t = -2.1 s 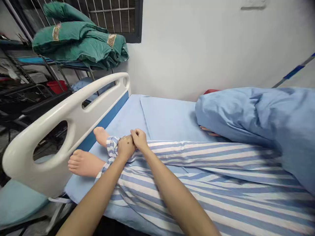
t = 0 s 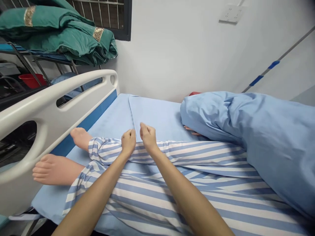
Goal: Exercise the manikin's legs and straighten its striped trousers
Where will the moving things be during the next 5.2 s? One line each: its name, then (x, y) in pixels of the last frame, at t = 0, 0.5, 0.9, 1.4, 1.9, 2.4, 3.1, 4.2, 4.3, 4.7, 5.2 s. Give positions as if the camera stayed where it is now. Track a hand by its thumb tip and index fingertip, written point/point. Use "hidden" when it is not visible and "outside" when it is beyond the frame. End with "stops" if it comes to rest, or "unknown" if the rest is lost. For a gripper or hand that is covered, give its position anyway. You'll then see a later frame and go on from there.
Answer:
left hand: (136, 127)/(135, 135) (153, 126)/(153, 134) (172, 131)/(171, 139) (194, 134)/(193, 142) (125, 133)/(123, 142) (116, 128)/(117, 135) (146, 129)/(146, 137) (194, 136)/(192, 142) (186, 135)/(185, 142) (122, 135)/(120, 141) (118, 127)/(116, 137)
right hand: (141, 124)/(143, 135) (161, 127)/(162, 138) (178, 129)/(180, 140) (202, 131)/(201, 141) (178, 134)/(177, 141) (121, 123)/(122, 134) (153, 129)/(155, 139) (196, 129)/(191, 137) (195, 129)/(190, 137) (184, 132)/(182, 137) (121, 130)/(124, 139)

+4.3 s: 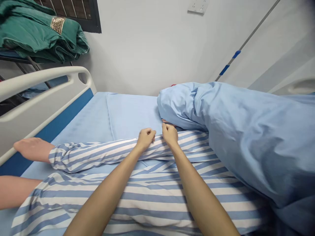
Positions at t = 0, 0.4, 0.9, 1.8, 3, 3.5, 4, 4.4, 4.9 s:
left hand: (154, 130)/(153, 137) (89, 139)/(86, 146) (80, 132)/(79, 143) (116, 128)/(114, 137) (154, 131)/(152, 137) (95, 163)/(91, 177) (72, 177)/(65, 188) (57, 174)/(62, 185) (75, 178)/(77, 188)
right hand: (163, 123)/(161, 130) (154, 127)/(155, 132) (85, 135)/(89, 144) (123, 127)/(127, 137) (162, 125)/(165, 135) (157, 129)/(158, 134) (69, 170)/(79, 183) (68, 175)/(71, 187) (76, 183)/(81, 198)

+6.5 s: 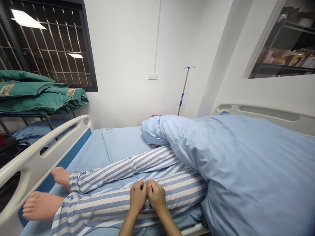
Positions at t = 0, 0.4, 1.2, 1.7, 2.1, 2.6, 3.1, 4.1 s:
left hand: (145, 183)/(144, 191) (95, 187)/(91, 196) (91, 184)/(92, 191) (98, 181)/(99, 189) (110, 181)/(111, 191) (126, 177)/(126, 187) (145, 181)/(145, 187) outside/(195, 233)
right hand: (149, 182)/(148, 189) (146, 183)/(147, 190) (92, 185)/(91, 198) (99, 181)/(101, 193) (113, 184)/(114, 196) (131, 180)/(131, 191) (154, 175)/(154, 185) (151, 181)/(151, 187)

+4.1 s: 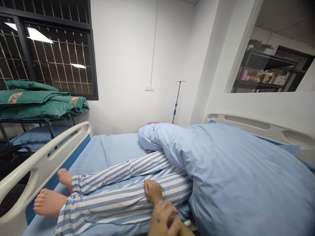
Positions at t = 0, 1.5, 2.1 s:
left hand: (179, 219)/(179, 218) outside (103, 193)/(110, 189)
right hand: (146, 181)/(146, 187) (105, 185)/(105, 189) (77, 193)/(84, 175)

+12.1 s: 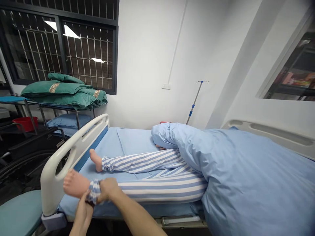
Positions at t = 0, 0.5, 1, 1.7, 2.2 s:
manikin leg in striped trousers: (143, 191) (146, 178) (153, 151) (145, 193) (148, 179)
left hand: (92, 188)/(92, 186) (96, 171)/(92, 168) (123, 137)/(114, 119) (88, 202)/(87, 201) (96, 180)/(91, 170)
right hand: (96, 204)/(101, 188) (100, 181)/(106, 168) (131, 136)/(130, 131) (99, 208)/(101, 194) (99, 184)/(104, 169)

